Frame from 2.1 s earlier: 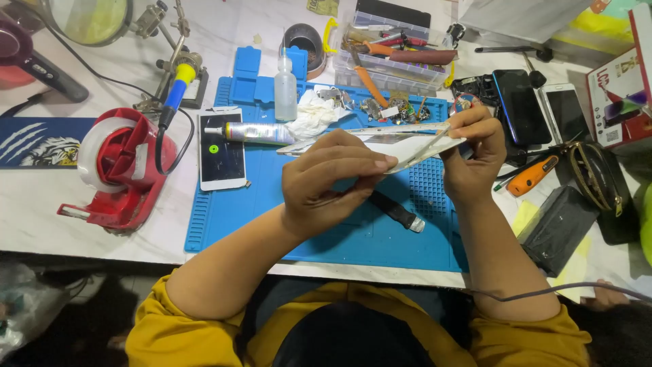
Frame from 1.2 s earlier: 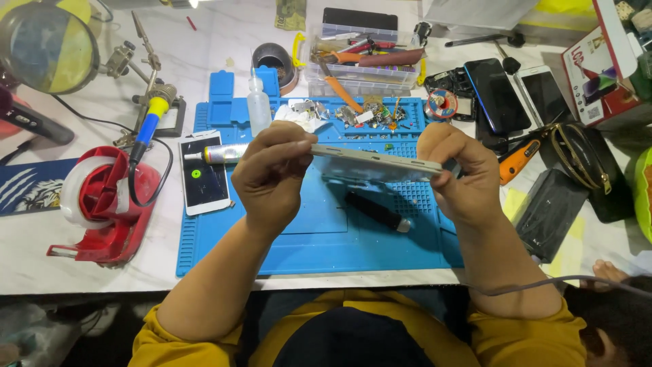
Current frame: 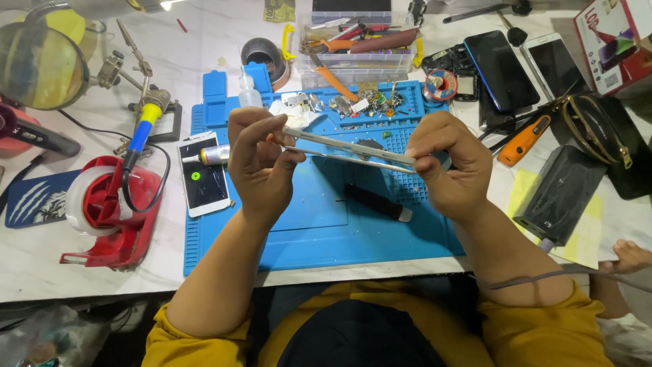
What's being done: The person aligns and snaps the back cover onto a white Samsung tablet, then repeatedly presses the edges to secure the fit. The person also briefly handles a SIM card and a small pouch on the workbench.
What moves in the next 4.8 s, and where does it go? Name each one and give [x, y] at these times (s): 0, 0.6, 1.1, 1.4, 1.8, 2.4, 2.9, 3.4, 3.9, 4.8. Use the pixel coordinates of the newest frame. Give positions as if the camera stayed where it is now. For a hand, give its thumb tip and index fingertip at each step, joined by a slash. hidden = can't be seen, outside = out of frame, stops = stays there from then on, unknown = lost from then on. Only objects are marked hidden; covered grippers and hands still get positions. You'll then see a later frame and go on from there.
white Samsung tablet back cover: [351, 155] [320, 149] [321, 159] [315, 156] [309, 161] [309, 161] [315, 165] [315, 165] [316, 166] [307, 170]
silver tablet frame: [351, 146] [335, 138] [324, 157] [318, 155] [312, 160] [312, 160] [317, 164] [318, 164] [320, 164] [311, 166]
thin worn pry card: [440, 161] [415, 183] [395, 201] [383, 211] [387, 206] [388, 206] [389, 201] [391, 211] [395, 217] [400, 213]
left hand: [300, 149]/[283, 116] [360, 171]/[268, 118] [369, 220]/[265, 149] [367, 209]/[262, 159] [373, 207]/[263, 160] [358, 214]/[266, 149] [367, 218]/[264, 143] [368, 211]/[261, 141] [363, 213]/[271, 161] [359, 199]/[263, 170]
right hand: [418, 160]/[409, 157] [362, 187]/[359, 183] [345, 220]/[342, 220] [346, 220]/[346, 221] [356, 214]/[353, 215] [358, 214]/[358, 210] [369, 209]/[367, 209] [360, 228]/[365, 206] [360, 228]/[369, 212] [373, 210]/[379, 194]

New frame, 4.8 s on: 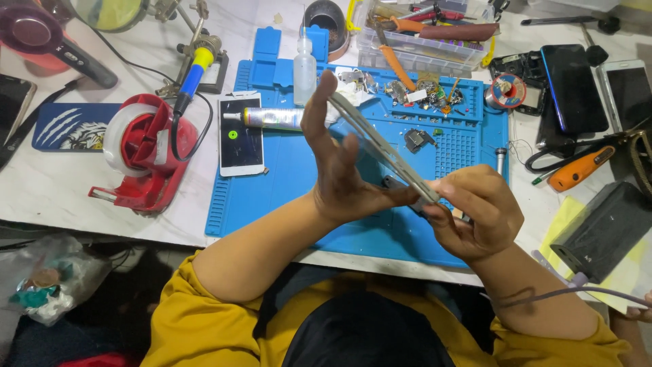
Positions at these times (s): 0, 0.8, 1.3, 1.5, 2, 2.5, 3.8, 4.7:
white Samsung tablet back cover: [377, 151] [385, 82] [395, 77] [405, 76] [506, 42] [511, 57] [468, 63] [385, 79]
silver tablet frame: [383, 147] [365, 138] [357, 134] [352, 119] [364, 78] [365, 83] [376, 70] [299, 37]
thin worn pry card: [464, 216] [465, 172] [465, 150] [465, 143] [498, 129] [508, 129] [505, 135] hidden
left hand: [425, 193]/[351, 141] [326, 76]/[315, 38] [343, 84]/[317, 49] [350, 90]/[334, 77] [315, 68]/[318, 53] [310, 68]/[316, 47] [353, 86]/[365, 56] [316, 69]/[315, 52]
right hand: [431, 206]/[447, 191] [436, 127]/[434, 107] [447, 115]/[442, 98] [454, 111]/[460, 101] [542, 79]/[537, 76] [560, 79]/[554, 73] [539, 81]/[529, 78] [452, 106]/[461, 99]

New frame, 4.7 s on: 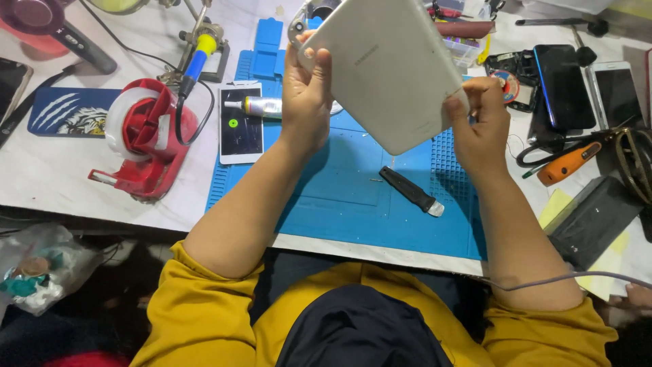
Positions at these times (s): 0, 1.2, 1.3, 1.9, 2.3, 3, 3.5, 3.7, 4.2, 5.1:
white Samsung tablet back cover: [387, 69] [371, 107] [370, 107] [327, 118] [305, 119] [369, 106] [343, 197] stops
silver tablet frame: [306, 22] [378, 78] [378, 77] [330, 104] [312, 116] [379, 92] hidden hidden hidden hidden
left hand: [321, 54]/[320, 39] [340, 84]/[344, 73] [335, 81]/[340, 63] [286, 67]/[321, 82] [281, 73]/[310, 85] [318, 82]/[332, 74] [392, 164]/[367, 166] [390, 163]/[368, 167] [389, 150]/[375, 151] [380, 135]/[381, 136]
right hand: [451, 96]/[460, 90] [395, 150]/[403, 146] [394, 151]/[401, 144] [369, 179]/[379, 180] [355, 179]/[379, 183] [367, 172]/[384, 176] [530, 75]/[526, 91] [536, 76]/[532, 89] [524, 82]/[527, 84] [450, 20]/[463, 11]

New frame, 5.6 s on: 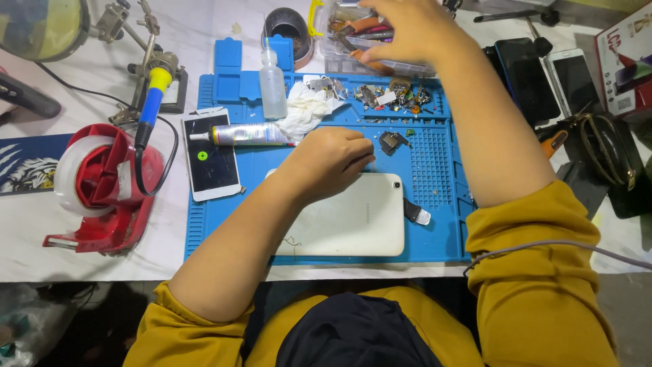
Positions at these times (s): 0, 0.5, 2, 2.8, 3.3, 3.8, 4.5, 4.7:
orange-handled pliers: [359, 39] [379, 13] [396, 19] [379, 7] [361, 12] [370, 25] stops
left hand: [371, 157]/[356, 165] [390, 212]/[381, 208] [315, 133]/[326, 132] [318, 133]/[323, 134] [328, 137]/[326, 133] [307, 137]/[323, 134] [337, 111]/[354, 103] [371, 126]/[375, 125]
right hand: [367, 58]/[371, 7] [386, 13]/[378, 13] [388, 27]/[389, 20] [377, 12]/outside [360, 28]/[372, 18] outside outside [646, 174]/outside

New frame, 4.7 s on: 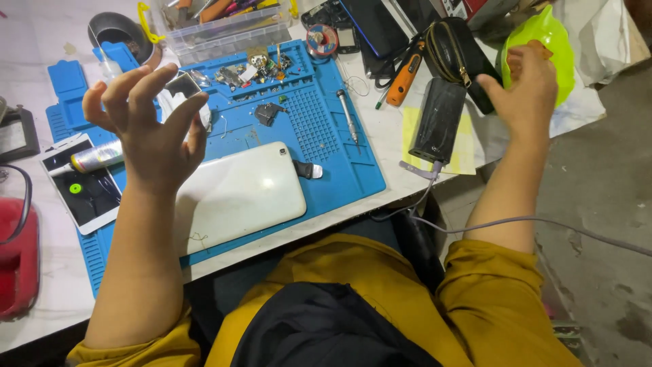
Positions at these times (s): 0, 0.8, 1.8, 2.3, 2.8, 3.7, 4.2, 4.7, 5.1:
white Samsung tablet back cover: [234, 197] [234, 197] [238, 196] [256, 195] [262, 187] hidden hidden [457, 54] [318, 157]
silver tablet frame: hidden hidden hidden hidden hidden hidden hidden [432, 82] [314, 198]
black zippered pouch: [454, 53] [612, 55] [466, 77] hidden hidden [469, 79] stops
crumpled white tissue: [178, 106] [178, 106] [178, 106] [178, 106] [178, 106] [178, 106] [202, 110] [263, 156] [167, 83]
left hand: [194, 104]/[206, 103] [253, 265]/[233, 200] [199, 237]/[170, 215] [237, 259]/[192, 220] [226, 255]/[195, 221] [105, 248]/[81, 228] [226, 159]/[212, 141] [253, 193]/[256, 177] [182, 141]/[166, 107]
right hand: [480, 73]/[506, 52] [599, 76]/[618, 74] [447, 104]/[468, 88] [343, 195]/[329, 147] [321, 210]/[310, 167] unknown

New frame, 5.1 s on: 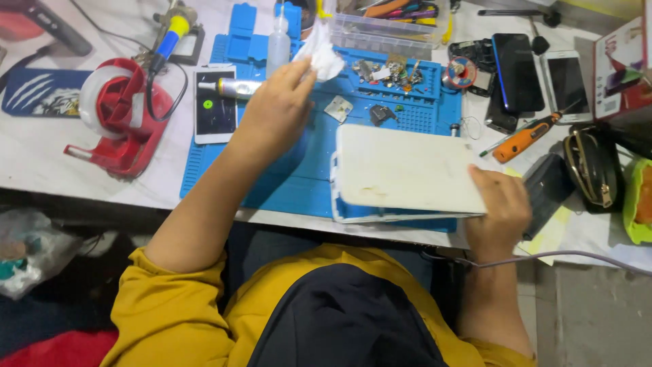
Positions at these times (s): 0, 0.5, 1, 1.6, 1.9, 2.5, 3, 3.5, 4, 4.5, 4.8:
white Samsung tablet back cover: [410, 171] [343, 175] [347, 169] [352, 166] [351, 171] [340, 174] [343, 155] [329, 144] [331, 138] [339, 132] [332, 117]
silver tablet frame: [392, 204] [329, 210] [349, 203] [349, 202] [342, 204] hidden hidden hidden hidden hidden [332, 115]
crumpled white tissue: [320, 53] [305, 69] stops
left hand: [308, 104]/[314, 71] [315, 197]/[306, 140] [312, 227]/[317, 152] [297, 251]/[323, 166] [310, 220]/[318, 168] [313, 220]/[315, 148] [319, 200]/[355, 127] [315, 188]/[356, 123] [319, 181]/[368, 116] [363, 124]/[368, 92] [368, 133]/[371, 110]
right hand: [470, 184]/[471, 169] [398, 180]/[394, 172] [410, 178]/[404, 166] [415, 177]/[410, 165] [407, 179]/[409, 168] [372, 226]/[389, 170] [388, 196]/[390, 148] [361, 187]/[358, 114] [383, 112]/[393, 90] [395, 109]/[399, 90] [401, 146]/[379, 141]

